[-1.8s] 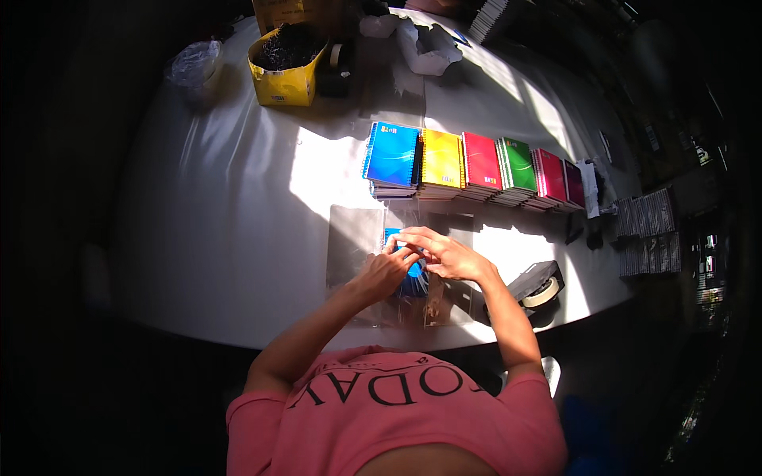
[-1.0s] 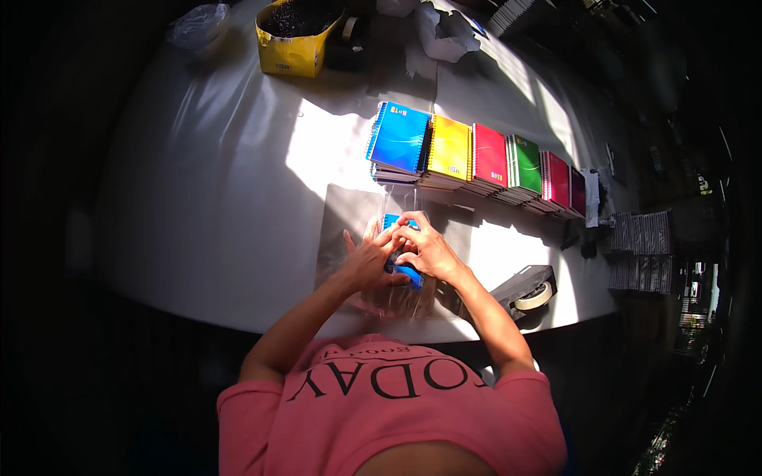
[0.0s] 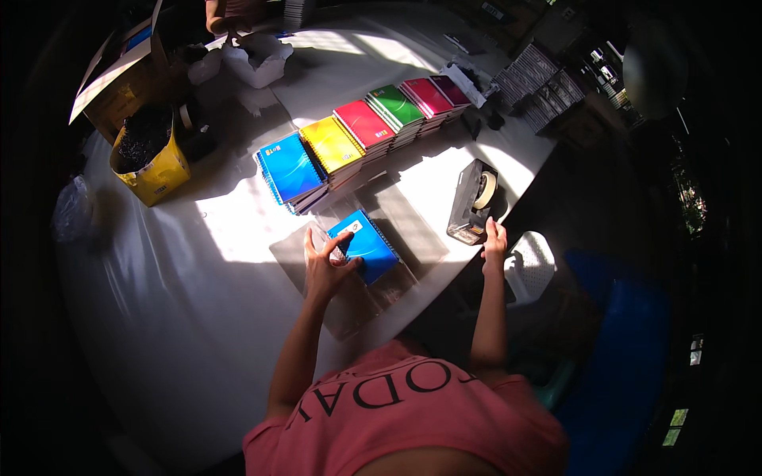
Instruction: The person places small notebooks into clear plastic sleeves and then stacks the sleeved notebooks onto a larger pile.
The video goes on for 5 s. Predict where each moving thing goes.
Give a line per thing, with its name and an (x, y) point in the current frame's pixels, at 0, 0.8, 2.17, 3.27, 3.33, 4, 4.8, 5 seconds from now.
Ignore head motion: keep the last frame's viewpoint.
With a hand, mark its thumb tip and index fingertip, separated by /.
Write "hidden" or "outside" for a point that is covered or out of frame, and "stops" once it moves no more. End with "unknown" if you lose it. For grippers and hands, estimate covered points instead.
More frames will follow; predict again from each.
bundle of small spiral notebooks in clear plastic sleeve: (362, 248) (362, 250) (348, 267) (355, 266) stops
left hand: (356, 263)/(348, 236) (352, 262)/(344, 235) (376, 294)/(315, 271) (346, 319)/(363, 277) (350, 320)/(361, 273) (332, 321)/(359, 275) (316, 314)/(365, 280) (316, 316)/(365, 286)
right hand: (481, 220)/(480, 223) (483, 239)/(482, 235) (357, 287)/(361, 233) (373, 292)/(362, 278) (375, 293)/(363, 280) (478, 233)/(485, 229) (483, 243)/(485, 240) (433, 245)/(425, 226)

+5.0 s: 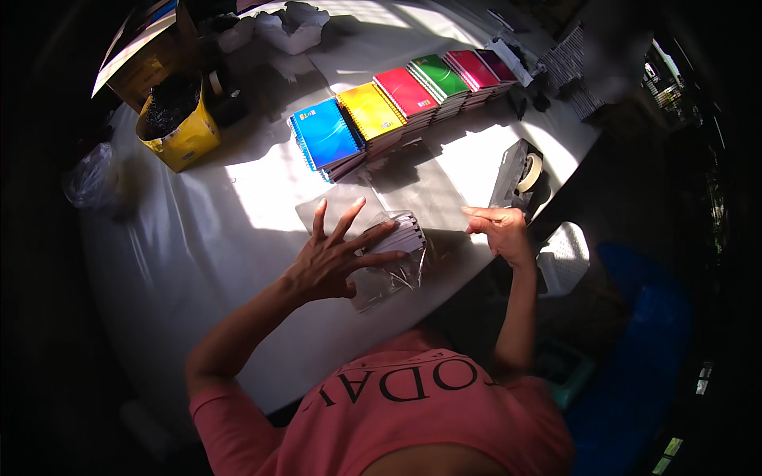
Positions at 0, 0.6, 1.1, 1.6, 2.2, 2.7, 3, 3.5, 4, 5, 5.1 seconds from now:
left hand: (344, 289)/(399, 261) (355, 293)/(399, 258) (394, 249)/(364, 209) (376, 221)/(381, 211) (384, 235)/(381, 221) (387, 259)/(396, 235) (392, 269)/(398, 264) (391, 268)/(395, 265) (392, 264)/(398, 253) (403, 275)/(405, 228) (411, 261)/(407, 212)
right hand: (474, 224)/(467, 204) (412, 236)/(399, 170) (403, 242)/(403, 220) (398, 234)/(393, 218) (398, 229)/(397, 216) (409, 247)/(405, 243) (519, 215)/(529, 209) (529, 198)/(521, 199) (505, 227)/(502, 225) (398, 261)/(403, 264) (388, 276)/(397, 273)

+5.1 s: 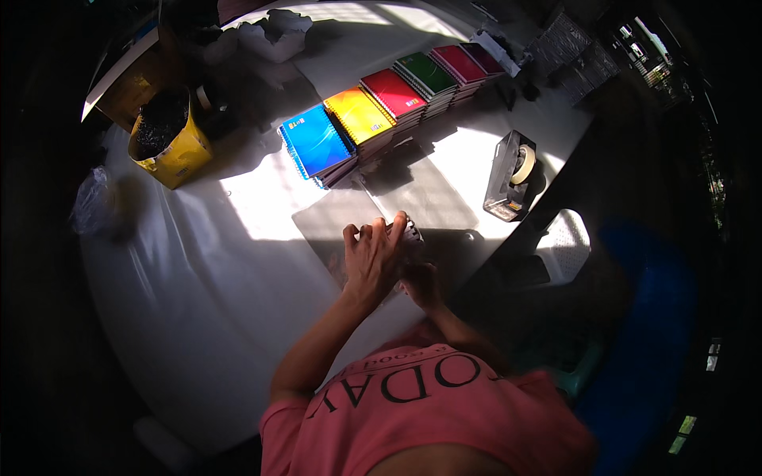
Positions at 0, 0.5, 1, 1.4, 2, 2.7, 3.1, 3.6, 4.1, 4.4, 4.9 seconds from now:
bundle of small spiral notebooks in clear plastic sleeve: (398, 242) (382, 252) (389, 259) (383, 253) (388, 252) (390, 250) (391, 247) (388, 251) stops
left hand: (409, 262)/(402, 214) (384, 282)/(347, 239) (386, 291)/(352, 271) (384, 299)/(363, 266) (382, 298)/(396, 252) (374, 304)/(399, 250) (373, 304)/(399, 251) (364, 311)/(406, 259) (389, 293)/(399, 258) (390, 252)/(379, 245) (371, 246)/(358, 231)
right hand: (388, 278)/(397, 274) (397, 269)/(389, 208) (436, 248)/(435, 220) (418, 276)/(401, 250) (409, 226)/(390, 209) (507, 188)/(505, 196) (513, 206)/(509, 205) (408, 244)/(379, 194) (415, 261)/(399, 250) (401, 255)/(393, 195) (384, 243)/(377, 230)

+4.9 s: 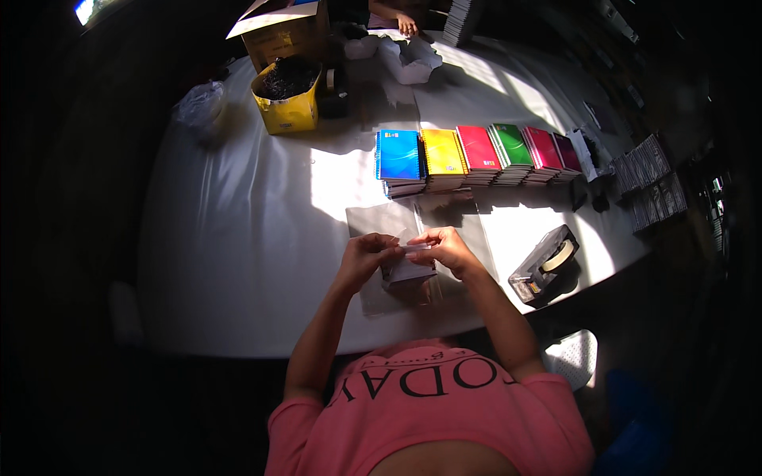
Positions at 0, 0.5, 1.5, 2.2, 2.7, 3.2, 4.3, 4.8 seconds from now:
left hand: (399, 256)/(395, 240) (402, 276)/(409, 243) (402, 284)/(412, 273) (403, 284)/(401, 266) (402, 292)/(419, 281) (405, 291)/(422, 283) (405, 290)/(418, 272) (405, 290)/(405, 254)
right hand: (410, 258)/(411, 248) (419, 263)/(414, 256) (543, 294)/(543, 287) (437, 285)/(435, 280) (437, 268)/(420, 277) (426, 269)/(413, 276) (417, 270)/(407, 279) (416, 281)/(408, 293)

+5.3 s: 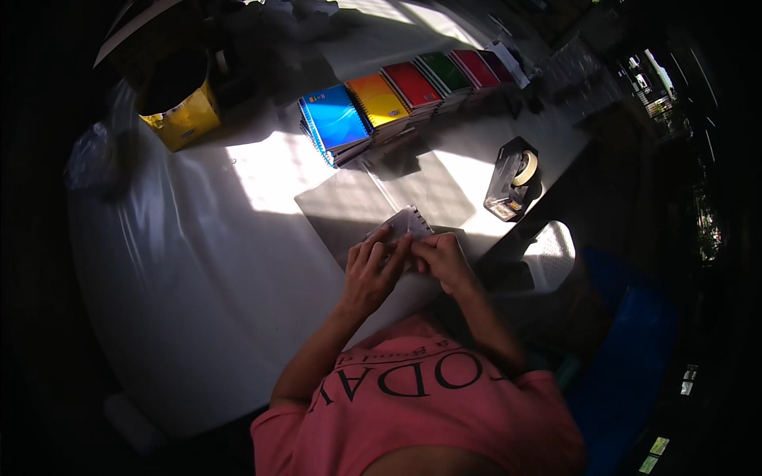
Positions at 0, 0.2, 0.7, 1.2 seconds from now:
bundle of small spiral notebooks in clear plastic sleeve: (402, 231) (404, 232) (397, 239) (560, 169)
left hand: (396, 258)/(406, 231) (396, 261)/(404, 233) (408, 259)/(439, 232) (389, 241)/(350, 217)
right hand: (407, 241)/(408, 259) (408, 251)/(409, 264) (436, 246)/(423, 241) (580, 184)/(575, 165)

